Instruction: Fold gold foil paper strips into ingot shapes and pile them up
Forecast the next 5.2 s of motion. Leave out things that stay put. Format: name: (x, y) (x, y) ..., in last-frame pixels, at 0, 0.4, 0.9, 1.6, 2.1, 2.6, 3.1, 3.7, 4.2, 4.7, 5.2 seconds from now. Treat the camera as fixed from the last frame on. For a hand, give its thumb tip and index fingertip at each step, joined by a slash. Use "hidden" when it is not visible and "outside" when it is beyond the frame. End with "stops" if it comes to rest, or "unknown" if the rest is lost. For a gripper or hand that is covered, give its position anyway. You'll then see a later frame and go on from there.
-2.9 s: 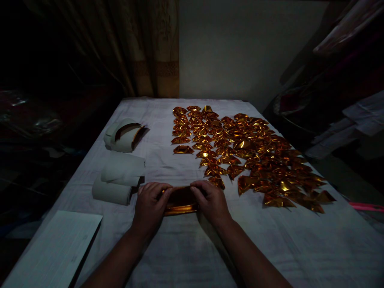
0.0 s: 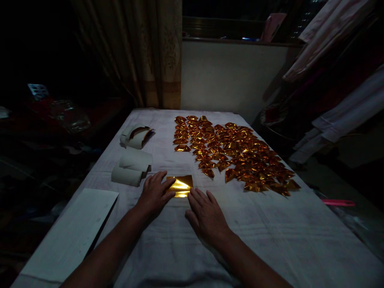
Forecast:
gold foil paper sheet: (179, 186) (179, 186) (181, 186) (180, 185) (180, 185) (180, 185) (180, 184) (180, 183) (180, 183) (180, 175) (181, 172)
left hand: (171, 191)/(174, 180) (167, 192)/(172, 188) (174, 194)/(175, 192) (171, 189)/(167, 193) (171, 187)/(165, 193) (171, 187)/(165, 193) (170, 186)/(168, 187) (178, 200)/(182, 190) (167, 198)/(171, 189) (168, 193)/(173, 183) (171, 188)/(175, 178)
right hand: (187, 210)/(186, 195) (191, 197)/(186, 196) (190, 195)/(188, 194) (192, 188)/(193, 192) (191, 186)/(193, 191) (191, 184)/(194, 190) (191, 186)/(191, 188) (192, 187)/(193, 188) (193, 186)/(193, 188) (170, 201)/(169, 185) (181, 191)/(185, 175)

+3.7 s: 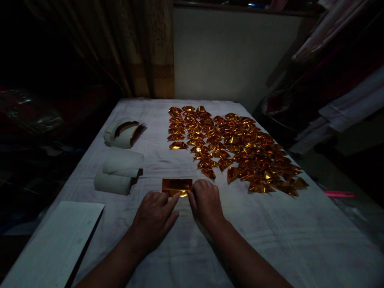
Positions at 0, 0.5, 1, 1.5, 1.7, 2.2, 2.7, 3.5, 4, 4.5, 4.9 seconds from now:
gold foil paper sheet: (178, 188) (178, 188) (176, 179) (178, 175) (179, 174) (178, 174) (177, 175) (179, 179) (181, 174) (179, 166) (180, 168)
left hand: (176, 210)/(179, 197) (162, 208)/(166, 196) (164, 201)/(169, 189) (167, 195)/(171, 183) (175, 192)/(175, 180) (168, 195)/(170, 183) (165, 179)/(164, 175) (162, 179)/(165, 180) (175, 185)/(179, 179) (174, 183)/(177, 180) (171, 182)/(172, 180)
right hand: (191, 190)/(192, 192) (192, 190)/(192, 192) (166, 210)/(165, 191) (178, 196)/(183, 177) (180, 196)/(185, 178) (180, 196)/(185, 177) (188, 185)/(185, 177) (197, 187)/(188, 173) (191, 180)/(189, 173) (185, 191)/(176, 176) (182, 191)/(174, 179)

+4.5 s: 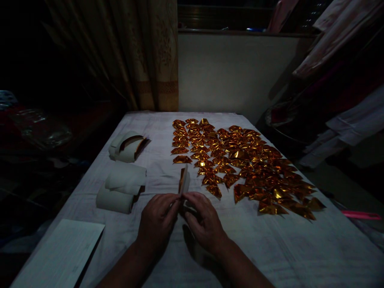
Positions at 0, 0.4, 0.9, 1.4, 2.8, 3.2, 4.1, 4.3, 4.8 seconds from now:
gold foil paper sheet: (183, 184) (185, 186) (182, 196) (180, 213) (182, 207) stops
left hand: (178, 203)/(181, 199) (175, 201)/(176, 198) (164, 204)/(174, 199) (165, 225)/(174, 221) (172, 216)/(176, 212) (181, 238)/(184, 219) (166, 243)/(172, 219) (168, 235)/(173, 217) (165, 216)/(172, 213)
right hand: (190, 212)/(181, 195) (187, 212)/(178, 199) (196, 202)/(189, 190) (189, 223)/(183, 218) (190, 208)/(197, 212) (195, 206)/(197, 207) (191, 239)/(189, 213) (190, 230)/(187, 209) (190, 216)/(187, 211)

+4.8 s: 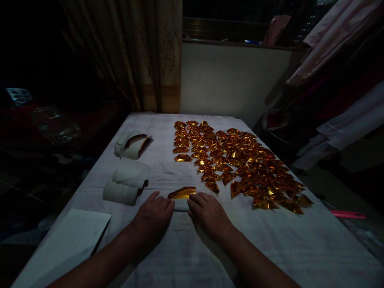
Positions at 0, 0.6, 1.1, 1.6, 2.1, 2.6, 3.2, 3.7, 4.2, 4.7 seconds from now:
gold foil paper sheet: (181, 199) (178, 191) (175, 187) (177, 185) stops
left hand: (166, 208)/(173, 206) (166, 186)/(166, 179) (164, 180)/(162, 177) (168, 179)/(165, 171) (169, 183)/(166, 172) (174, 195)/(176, 183) (177, 203)/(177, 185) (176, 202)/(177, 199) (170, 191)/(171, 189) (178, 198)/(182, 190)
right hand: (189, 209)/(187, 204) (189, 184)/(189, 189) (186, 179)/(187, 184) (190, 177)/(187, 180) (190, 180)/(185, 176) (190, 181)/(186, 175) (188, 196)/(182, 190) (184, 199)/(182, 197) (188, 189)/(186, 191) (187, 187)/(186, 189)

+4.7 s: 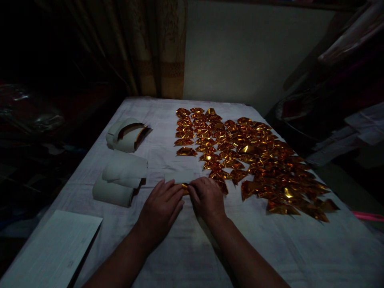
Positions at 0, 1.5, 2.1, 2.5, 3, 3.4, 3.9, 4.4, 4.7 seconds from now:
left hand: (180, 201)/(185, 190) (187, 210)/(190, 192) (188, 213)/(190, 191) (176, 219)/(178, 196) (166, 215)/(171, 197) (164, 215)/(170, 198) (167, 200)/(171, 195) (169, 195)/(171, 193) (173, 202)/(174, 201)
right hand: (191, 185)/(190, 188) (188, 202)/(184, 187) (190, 210)/(187, 191) (187, 211)/(187, 191) (176, 212)/(175, 191) (185, 210)/(187, 189) (181, 198)/(184, 181) (182, 197)/(179, 186) (182, 198)/(177, 197)

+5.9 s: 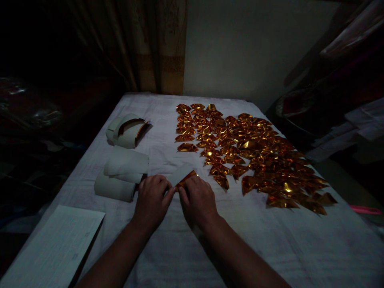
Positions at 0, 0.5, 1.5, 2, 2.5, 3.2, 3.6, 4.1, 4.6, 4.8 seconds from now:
gold foil paper sheet: (182, 178) (182, 180) (183, 178) (185, 179) (184, 185) (181, 193) (182, 192) (182, 189) stops
left hand: (174, 187)/(170, 193) (173, 188)/(169, 191) (175, 193)/(180, 192) (180, 189)/(181, 189) (175, 190)/(175, 193) (180, 197)/(175, 196) (178, 195)/(175, 195) (176, 194)/(175, 195) (183, 195)/(176, 195) (181, 194)/(176, 193)
right hand: (182, 187)/(182, 188) (183, 188)/(181, 188) (187, 190)/(185, 190) (194, 190)/(187, 186) (193, 189)/(187, 182) (189, 207)/(186, 204) (190, 203)/(188, 203) (191, 194)/(193, 198) stops

